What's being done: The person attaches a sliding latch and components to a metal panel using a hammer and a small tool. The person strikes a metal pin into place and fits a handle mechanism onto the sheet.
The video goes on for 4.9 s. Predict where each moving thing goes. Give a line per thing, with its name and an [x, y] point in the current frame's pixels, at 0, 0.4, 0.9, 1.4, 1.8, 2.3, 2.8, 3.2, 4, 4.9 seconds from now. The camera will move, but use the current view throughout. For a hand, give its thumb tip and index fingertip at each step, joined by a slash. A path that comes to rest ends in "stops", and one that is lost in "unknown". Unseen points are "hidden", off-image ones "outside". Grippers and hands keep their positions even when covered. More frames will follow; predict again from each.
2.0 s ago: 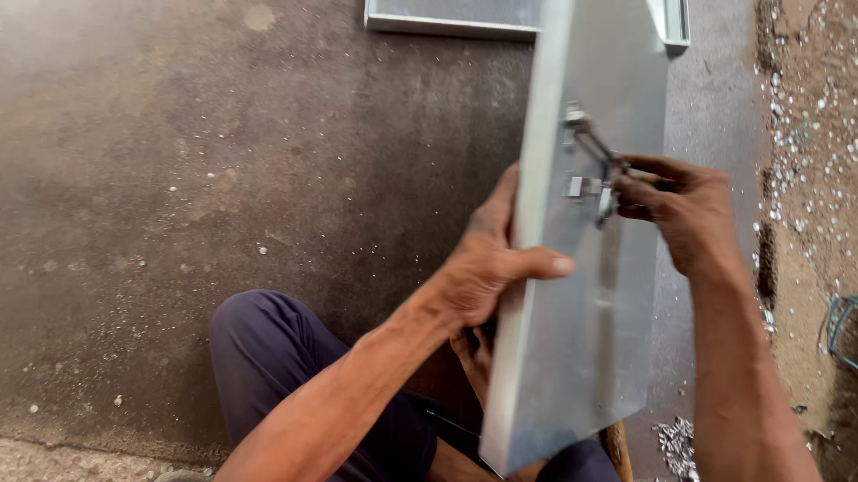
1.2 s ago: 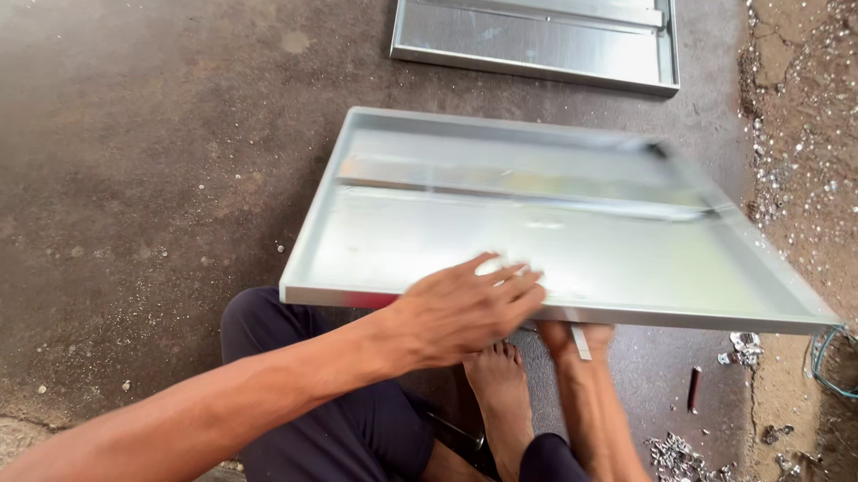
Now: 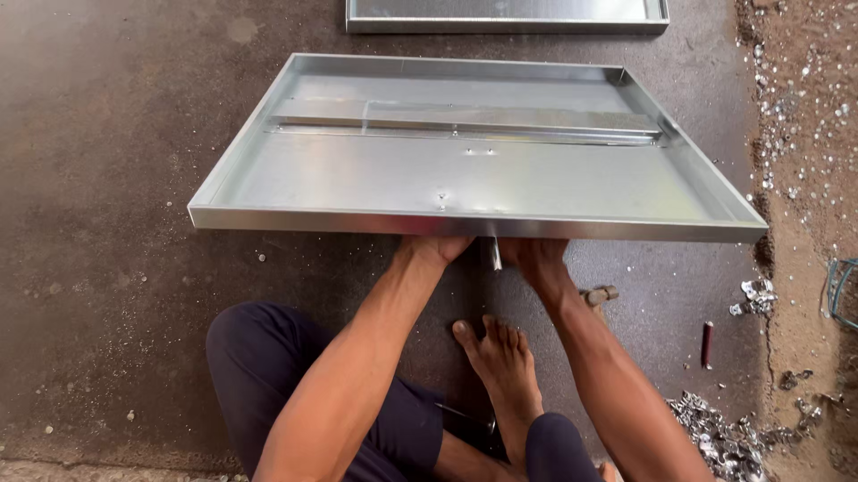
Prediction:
metal tray panel with latch: [469, 150] [471, 161] [476, 179] [473, 179] [474, 167] [474, 183] [523, 177] [517, 177] [521, 166] [520, 159]
wooden-handled hammer: [598, 301] [598, 301] [631, 362] [535, 179] [632, 178] [549, 217] [661, 204] [642, 198] [644, 170] [604, 379]
left hand: [440, 185]/[454, 181] [442, 220]/[459, 218] [441, 231]/[459, 227] [438, 222]/[457, 216] [437, 224]/[457, 217] [437, 225]/[459, 218] [485, 236]/[508, 231] [491, 304]/[516, 312] [488, 285]/[537, 231] [497, 262]/[518, 243]
right hand: [479, 268]/[515, 233] [586, 338]/[625, 321] [654, 440]/[653, 431] [574, 296]/[568, 322] [626, 301]/[595, 310] [582, 309]/[576, 345] [635, 302]/[661, 296] [618, 288]/[641, 286] [643, 285]/[619, 300] [614, 431]/[631, 430]

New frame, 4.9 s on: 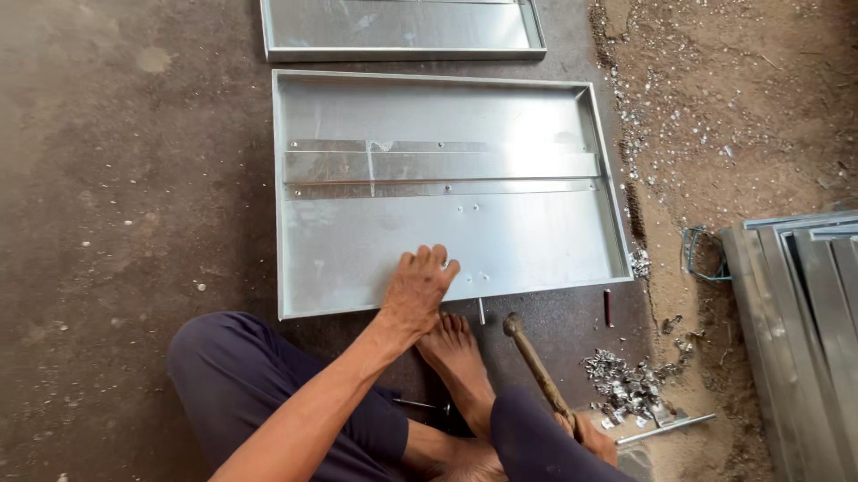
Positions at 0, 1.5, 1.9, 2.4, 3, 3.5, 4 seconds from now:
metal tray panel with latch: [445, 190] outside outside outside hidden hidden hidden
sheet metal tray panel: [402, 24] [402, 24] [402, 24] [402, 24] [402, 24] outside outside
wooden-handled hammer: [542, 375] hidden [535, 334] stops
steel anvil block: hidden hidden hidden [562, 254] [477, 184] [461, 310] [454, 255]
left hand: [437, 288]/[455, 268] outside [795, 299]/[806, 275] [712, 335]/[718, 318] [504, 222]/[453, 157] [435, 346]/[454, 281] [402, 190]/[366, 167]
right hand: [553, 416]/[565, 411] outside outside outside [618, 197]/[619, 192] [450, 89]/[443, 62] [441, 312]/[440, 296]

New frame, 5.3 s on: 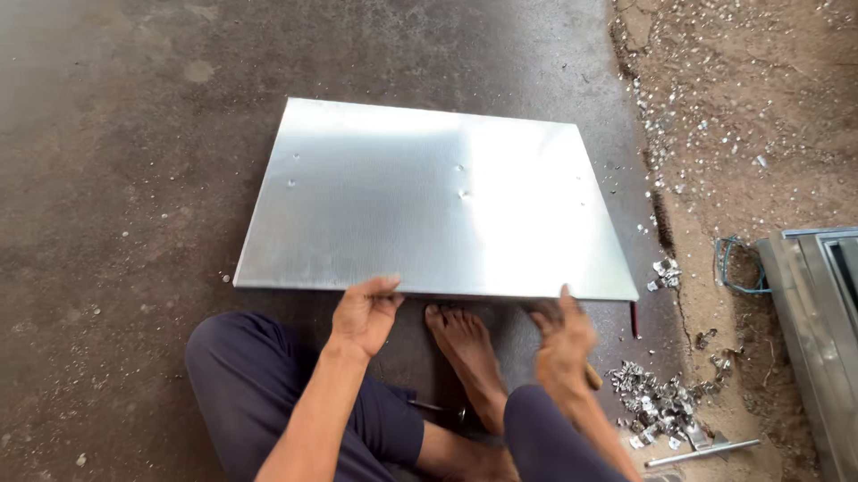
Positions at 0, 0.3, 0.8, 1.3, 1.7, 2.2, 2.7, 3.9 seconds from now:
sheet metal tray panel: [436, 201] [444, 206] [452, 222] stops
wooden-handled hammer: [591, 376] [591, 376] [591, 376] [589, 362] [618, 444] [621, 441] [607, 445] [611, 449]
sliding latch bolt with handle: [701, 453] [701, 453] [701, 453] [701, 453] [701, 453] [701, 453] [701, 453] outside
left hand: [391, 280]/[385, 276] [397, 307]/[388, 298] [471, 336]/[462, 334] [583, 365]/[589, 356] [585, 356]/[592, 349] [581, 363]/[580, 346] [596, 358]/[603, 353] [636, 395]/[630, 400]
right hand: [564, 295]/[553, 294] [560, 294]/[561, 299] [685, 409]/[710, 396] [610, 384]/[634, 364] [630, 481]/[637, 463] [624, 475]/[616, 468] [654, 476]/[643, 478] [709, 467]/[731, 439]

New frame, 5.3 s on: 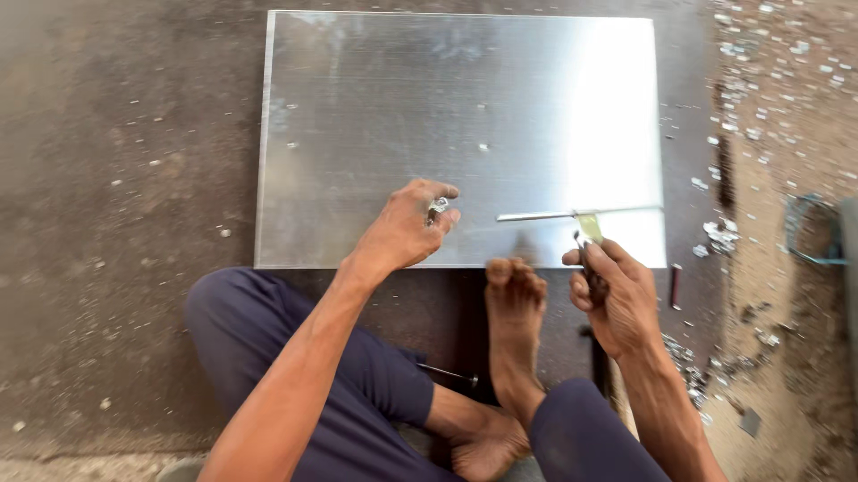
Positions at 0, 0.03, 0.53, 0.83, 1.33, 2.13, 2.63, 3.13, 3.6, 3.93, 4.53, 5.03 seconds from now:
sliding latch bolt with handle: [582, 216] [581, 215] [515, 193] [510, 197] [462, 289] [504, 214] [489, 195] [459, 211] [454, 218] [454, 219] [456, 218] [466, 224]
small metal latch bracket: hidden hidden [429, 223] [425, 224] [467, 338] [468, 254] [453, 211] [458, 254] [463, 243] [463, 245] stops
small metal latch bracket: hidden hidden [425, 189] [425, 189] [439, 200] [515, 202] [511, 194] [464, 203] [457, 209] [458, 212] [459, 214] [473, 173]
left hand: [454, 203]/[451, 187] [442, 200]/[442, 182] [425, 220]/[419, 206] [432, 223]/[426, 212] [425, 195]/[441, 195] [420, 173]/[416, 157] [476, 255]/[477, 242] [443, 249]/[447, 237] [448, 242]/[447, 233] [448, 246]/[446, 236] [444, 229]/[444, 221] [472, 161]/[453, 144]
right hand: [592, 248]/[577, 248] [589, 247]/[574, 247] [516, 233]/[507, 234] [516, 237]/[505, 234] [500, 292]/[489, 293] [534, 247]/[511, 247] [509, 236]/[491, 225] [488, 237]/[484, 214] [497, 239]/[472, 210] [496, 242]/[472, 213] [501, 237]/[474, 211] [509, 246]/[483, 215]

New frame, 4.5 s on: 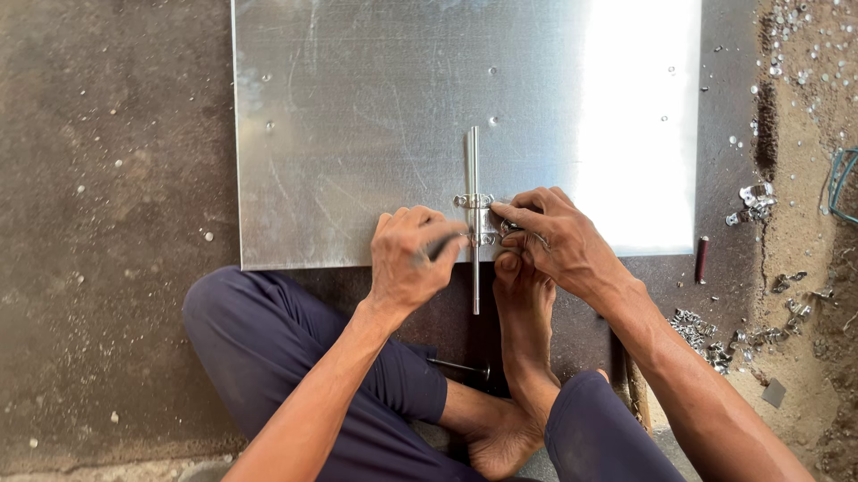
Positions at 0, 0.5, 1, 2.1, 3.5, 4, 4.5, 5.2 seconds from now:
short dark red pencil: [701, 258] [701, 258] [711, 259] [494, 245] [497, 147] [473, 146] [552, 225] [550, 230]
small metal latch bracket: [473, 201] [489, 150] [483, 147] stops
left hand: [460, 229]/[461, 219] [491, 143]/[470, 122] [491, 231]/[481, 122] [482, 232]/[480, 130] [479, 231]/[484, 131] [476, 227]/[476, 124] [488, 222]/[472, 144] [483, 222]/[480, 118]
right hand: [524, 233]/[494, 204] [532, 242]/[504, 209] [713, 262]/[745, 246] [490, 251]/[491, 236] [501, 146]/[503, 139] [478, 151]/[475, 139] [559, 220]/[542, 218] [557, 230]/[543, 225]

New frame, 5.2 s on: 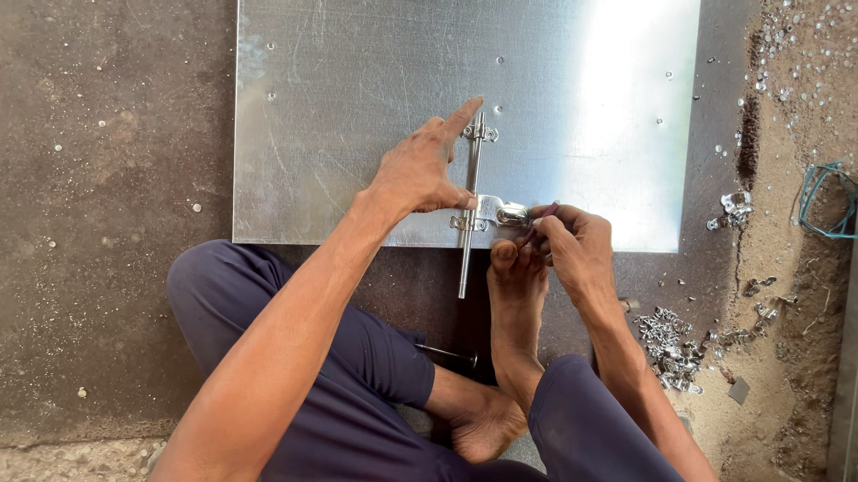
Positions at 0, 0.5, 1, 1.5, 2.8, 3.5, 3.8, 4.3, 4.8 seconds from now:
left hand: [473, 212]/[475, 106] [473, 215]/[476, 110] [474, 212]/[476, 112] [476, 213]/[477, 111] [474, 263]/[473, 140] [462, 225]/[456, 115] [460, 216]/[463, 130] [484, 220]/[464, 116] [481, 187]/[451, 159]
right hand: [546, 223]/[532, 218] [542, 225]/[530, 216] [541, 225]/[530, 218] [552, 221]/[537, 213] [550, 223]/[535, 217] [553, 225]/[538, 218] [553, 226]/[538, 218] [555, 225]/[539, 222] [530, 226]/[513, 224]

